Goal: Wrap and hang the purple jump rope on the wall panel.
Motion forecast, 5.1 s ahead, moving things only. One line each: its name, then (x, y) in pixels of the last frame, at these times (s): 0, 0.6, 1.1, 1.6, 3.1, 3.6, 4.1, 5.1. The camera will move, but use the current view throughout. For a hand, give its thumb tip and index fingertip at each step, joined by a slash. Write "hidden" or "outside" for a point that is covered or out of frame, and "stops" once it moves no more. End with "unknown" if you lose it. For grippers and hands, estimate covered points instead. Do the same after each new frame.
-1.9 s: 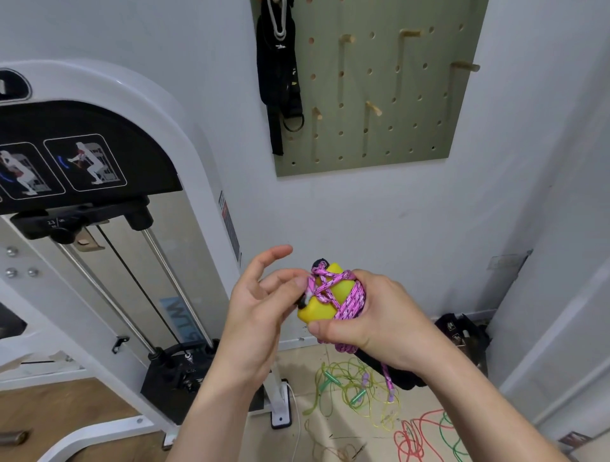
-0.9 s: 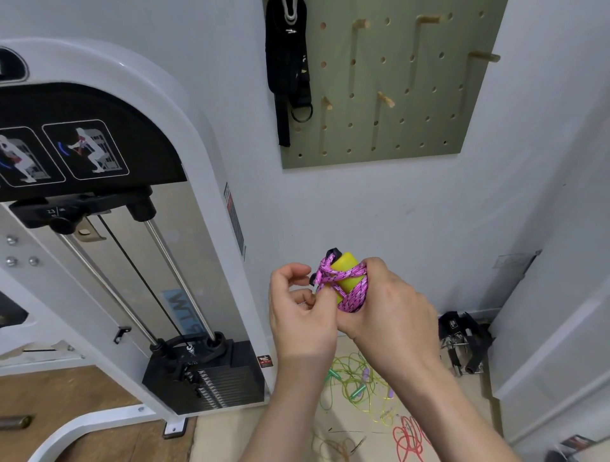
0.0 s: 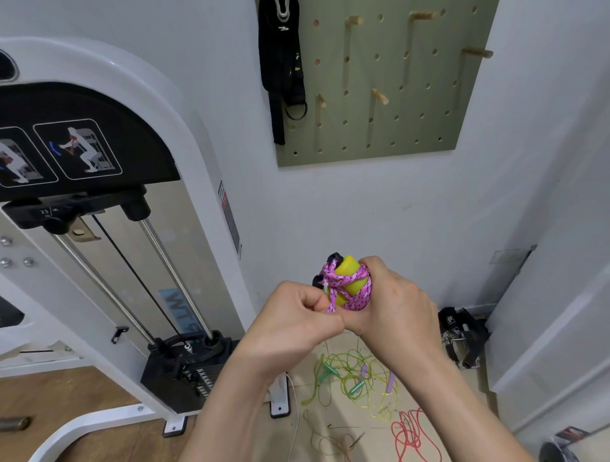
purple jump rope with black and yellow handles: (349, 285) (363, 297) (378, 325) (346, 364) (465, 186) (423, 56) outside outside
left hand: (336, 324)/(313, 328) (344, 298)/(331, 317) (344, 319)/(305, 340) (304, 269)/(288, 288) (448, 147)/(454, 146) (410, 17)/(418, 17) outside outside
right hand: (322, 301)/(357, 274) (335, 315)/(357, 282) (345, 330)/(360, 293) (373, 336)/(343, 303) (446, 153)/(445, 164) (412, 30)/(408, 38) outside outside

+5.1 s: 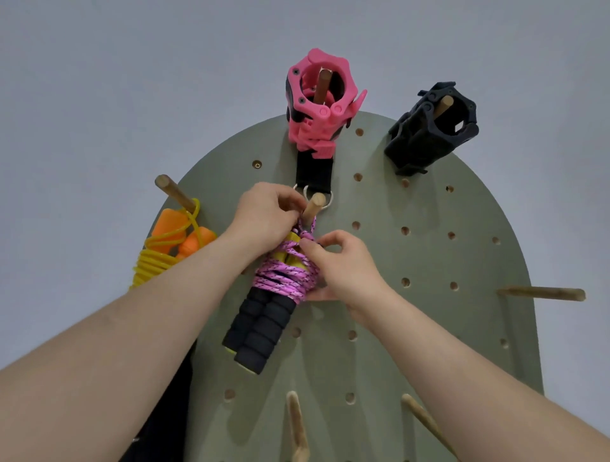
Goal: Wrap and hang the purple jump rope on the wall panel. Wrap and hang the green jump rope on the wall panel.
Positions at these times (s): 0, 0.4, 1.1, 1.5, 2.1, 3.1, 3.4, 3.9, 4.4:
purple jump rope with black and yellow handles: (279, 289) (279, 294) (249, 374) stops
left hand: (294, 221)/(312, 216) (329, 242)/(311, 230) (434, 452)/outside unknown
right hand: (298, 238)/(311, 248) (323, 260)/(318, 245) outside unknown

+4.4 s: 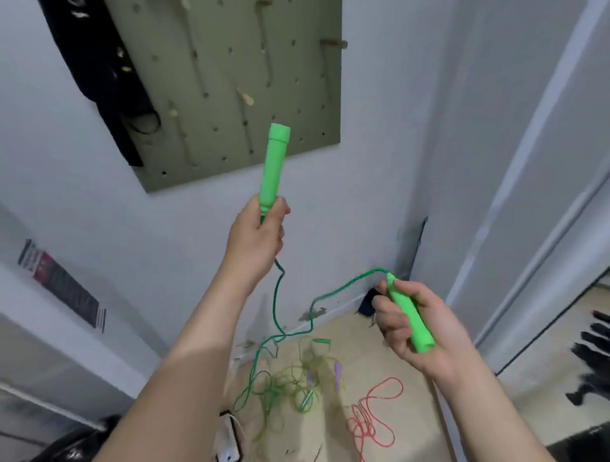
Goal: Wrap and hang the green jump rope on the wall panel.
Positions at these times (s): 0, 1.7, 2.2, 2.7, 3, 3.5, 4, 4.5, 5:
green jump rope with bright green handles: (310, 300) (304, 430) outside (239, 336) (148, 350) (134, 312) (178, 282) (177, 358) (125, 412)
left hand: (281, 204)/(289, 212) (245, 326)/(269, 353) (262, 391)/(296, 416) (124, 413)/(159, 391) outside/(67, 356) (68, 264)/(83, 310) (91, 387)/(124, 367) (109, 424)/(119, 388) (65, 431)/(74, 418)
right hand: (391, 288)/(376, 286) (318, 448)/outside outside (156, 394)/(180, 402) outside outside (180, 321)/(180, 322) (180, 356)/(154, 352) outside/(145, 430)

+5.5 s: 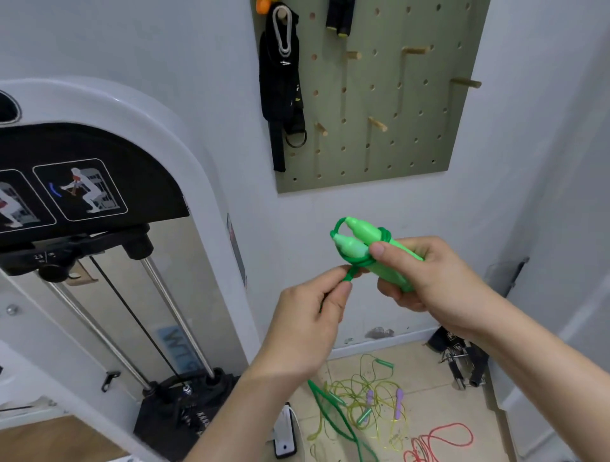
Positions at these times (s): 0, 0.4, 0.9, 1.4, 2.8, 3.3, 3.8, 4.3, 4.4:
green jump rope with bright green handles: (370, 251) (364, 269) (357, 328) (343, 351) (353, 328) (363, 334) (338, 301) (339, 300) (338, 309)
left hand: (348, 282)/(360, 290) (331, 316)/(342, 310) (352, 316)/(362, 294) (351, 322)/(342, 322) (349, 340)/(337, 336) (364, 296)/(354, 322) (336, 284)/(334, 302) (360, 312)/(363, 330) (355, 318)/(356, 360)
right hand: (360, 251)/(369, 276) (354, 269)/(376, 270) (342, 293)/(364, 329) (329, 295)/(373, 327) (345, 268)/(366, 294) (335, 260)/(379, 290) (348, 245)/(360, 284) (384, 267)/(369, 297) (385, 268)/(369, 302)

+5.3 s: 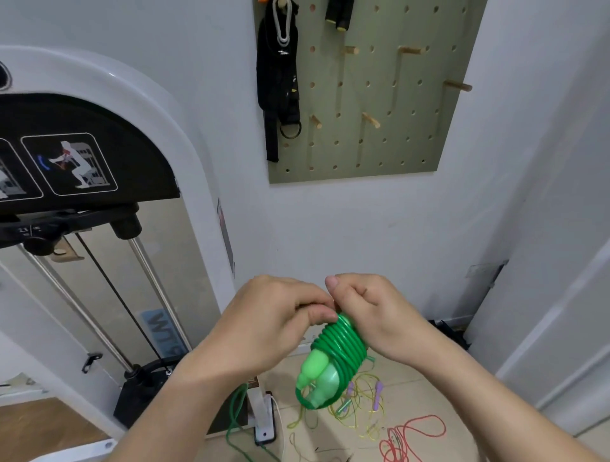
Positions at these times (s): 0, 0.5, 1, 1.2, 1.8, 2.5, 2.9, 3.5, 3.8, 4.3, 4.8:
green jump rope with bright green handles: (337, 354) (355, 312) (370, 283) (377, 288) (355, 306) (364, 338) (384, 345) (347, 279) (367, 311) (340, 303) (345, 297)
left hand: (335, 309)/(338, 309) (366, 291)/(361, 285) (377, 335)/(359, 343) (361, 338)/(369, 346) (328, 367)/(332, 340) (351, 310)/(358, 289) (369, 306)/(368, 317) (315, 274)/(330, 293) (337, 331)/(339, 313) (342, 307)/(331, 301) (329, 287)/(337, 284)
right hand: (324, 277)/(340, 314) (366, 231)/(378, 262) (425, 239)/(415, 267) (432, 246)/(419, 265) (350, 277)/(379, 277) (352, 295)/(347, 282) (351, 292)/(349, 282) (345, 282)/(335, 282) (393, 280)/(360, 313) (349, 284)/(322, 313) (366, 274)/(336, 309)

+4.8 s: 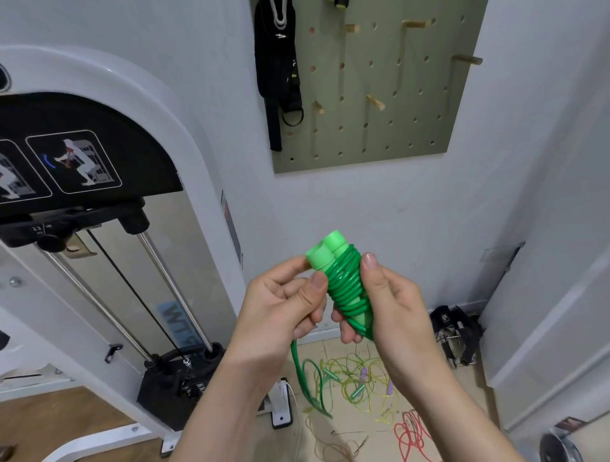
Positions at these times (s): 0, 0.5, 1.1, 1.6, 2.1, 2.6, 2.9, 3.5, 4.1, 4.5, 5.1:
green jump rope with bright green handles: (345, 283) (345, 308) (336, 287) (350, 297) (350, 307) (336, 278) (340, 284) (344, 303) (355, 278) (352, 305) (352, 282)
left hand: (329, 273)/(338, 270) (323, 322)/(339, 268) (330, 270)/(328, 289) (324, 265)/(325, 300) (316, 264)/(322, 305) (325, 300)/(329, 310) (334, 344)/(329, 342) (330, 278)/(332, 278) (365, 284)/(370, 290) (360, 320)/(364, 302) (310, 314)/(328, 294)
right hand: (366, 259)/(337, 295) (345, 262)/(315, 302) (330, 277)/(313, 288) (361, 251)/(327, 246) (338, 267)/(327, 282) (348, 262)/(347, 261) (342, 275)/(360, 269) (344, 298)/(345, 276) (375, 278)/(370, 257) (343, 289)/(329, 277) (336, 278)/(346, 270)

